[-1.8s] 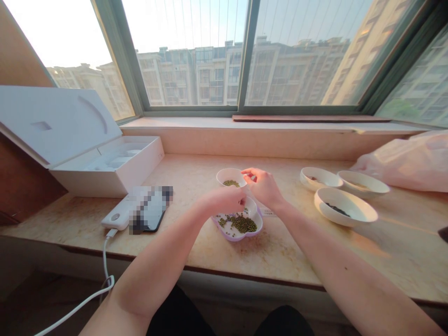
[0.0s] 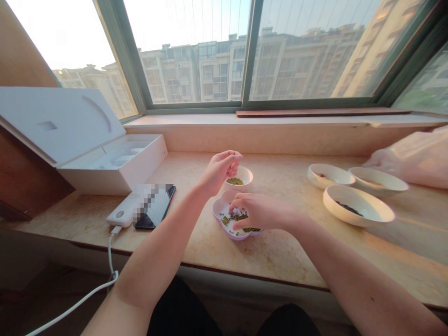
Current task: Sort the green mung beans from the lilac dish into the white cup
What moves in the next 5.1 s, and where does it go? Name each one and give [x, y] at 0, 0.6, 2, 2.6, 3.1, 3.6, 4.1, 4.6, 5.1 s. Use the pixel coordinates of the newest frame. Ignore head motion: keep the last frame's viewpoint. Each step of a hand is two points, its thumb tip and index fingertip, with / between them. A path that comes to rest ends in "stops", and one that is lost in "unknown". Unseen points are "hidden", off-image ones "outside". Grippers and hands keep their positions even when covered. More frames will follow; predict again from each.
pinch of green mung beans: [233, 163] [231, 172] hidden hidden hidden hidden hidden hidden hidden
pinch of green mung beans: hidden [234, 220] [273, 178] [263, 177] [247, 176] [245, 176] [247, 174] hidden hidden
pinch of green mung beans: hidden hidden hidden hidden [243, 225] [246, 219] [250, 209] [251, 176] [249, 173]
left hand: [243, 158]/[237, 164] [231, 173]/[233, 177] [236, 175]/[237, 180] [246, 200]/[245, 205] [245, 230]/[252, 220] [242, 224]/[245, 224] [249, 216]/[248, 217] [260, 187]/[254, 184] [252, 177]/[242, 175]

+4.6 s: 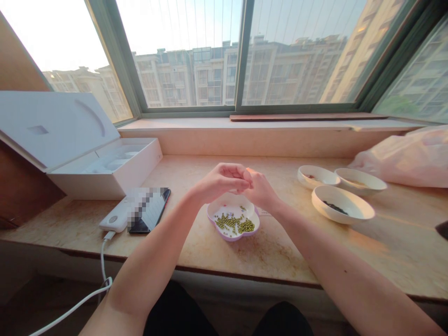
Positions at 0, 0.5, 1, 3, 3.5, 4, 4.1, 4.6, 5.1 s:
pinch of green mung beans: hidden hidden hidden [236, 190] [245, 186] [243, 173] [243, 173] [241, 176] [240, 177]
left hand: [252, 189]/[247, 186] [244, 180]/[234, 177] [245, 182]/[237, 177] unknown
right hand: [238, 186]/[236, 186] [222, 217]/[218, 213] [222, 228]/[217, 221] [235, 194]/[233, 190] [242, 186]/[240, 185] [237, 173]/[239, 172] [238, 173]/[240, 172] [241, 178]/[234, 175] [238, 178]/[235, 178]

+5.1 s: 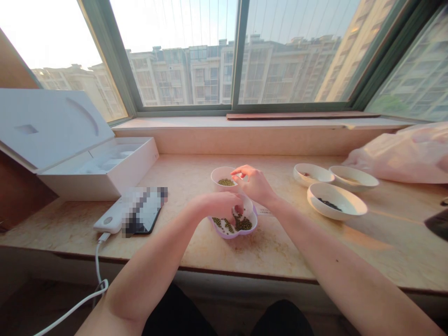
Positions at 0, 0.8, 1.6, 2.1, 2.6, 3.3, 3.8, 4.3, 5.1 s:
pinch of green mung beans: [236, 220] [237, 205] [238, 178] [226, 175] [229, 173] [225, 173] hidden hidden hidden
pinch of green mung beans: hidden hidden hidden hidden hidden hidden [219, 220] [220, 213] [222, 198]
left hand: [232, 223]/[241, 219] [234, 210]/[234, 213] [242, 185]/[236, 181] [227, 176]/[218, 176] [230, 174]/[221, 170] [223, 175]/[229, 177] [225, 177]/[228, 176] stops
right hand: [234, 177]/[231, 177] [234, 177]/[231, 178] [234, 183]/[233, 182] [221, 201]/[220, 207] [219, 213]/[215, 213] unknown

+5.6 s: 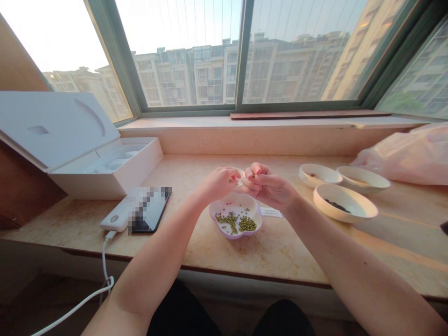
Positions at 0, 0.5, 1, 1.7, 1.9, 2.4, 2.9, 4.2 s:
pinch of green mung beans: [252, 177] [249, 175] [239, 177] [239, 176] [238, 177] hidden hidden hidden
pinch of green mung beans: hidden hidden hidden hidden hidden [241, 196] [235, 171] [225, 172]
left hand: [235, 181]/[239, 185] [237, 194]/[235, 202] [227, 203]/[231, 210] [233, 204]/[236, 210] [234, 207]/[237, 214] [238, 203]/[242, 203] [235, 171]/[224, 170] [224, 175]/[228, 177]
right hand: [253, 179]/[258, 176] [248, 175]/[252, 172] [237, 179]/[232, 182] [238, 179]/[233, 179] [237, 179]/[234, 180] [241, 177]/[238, 177] [238, 179]/[235, 180] [225, 228]/[217, 216]

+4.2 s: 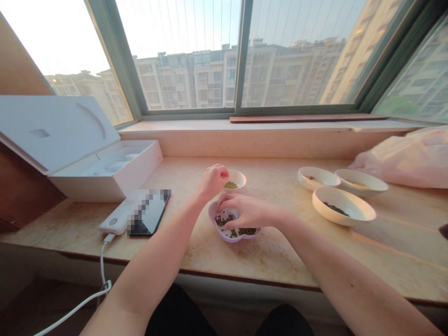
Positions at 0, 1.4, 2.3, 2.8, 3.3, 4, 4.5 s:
pinch of green mung beans: hidden hidden [254, 185] [252, 184] [250, 179] [242, 177] [244, 175]
pinch of green mung beans: hidden hidden hidden hidden hidden [245, 214] [247, 202]
left hand: [224, 178]/[227, 180] [230, 181]/[234, 186] [240, 191]/[241, 196] unknown

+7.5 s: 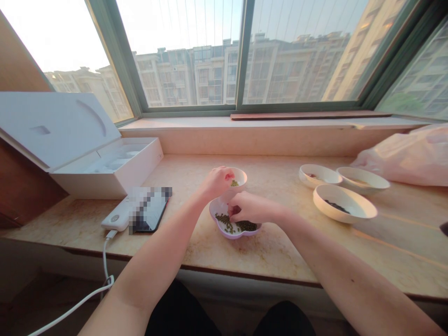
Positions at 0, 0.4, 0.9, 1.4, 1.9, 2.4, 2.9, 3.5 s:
pinch of green mung beans: [231, 217] [228, 211] [246, 182] [254, 180] [253, 182] [250, 181] [243, 169] [243, 173]
left hand: [229, 179]/[233, 182] [228, 178]/[233, 181] [240, 187]/[241, 191] [240, 227]/[253, 218] [243, 225]/[249, 222] [243, 221]/[245, 225] [244, 221]/[244, 224] [251, 224]/[253, 228]
right hand: [234, 221]/[233, 223] [229, 216]/[228, 216] [246, 186]/[249, 183] [256, 184]/[258, 180] [252, 186]/[256, 182] [251, 185]/[254, 181] [239, 171]/[243, 169] [245, 176]/[239, 174]

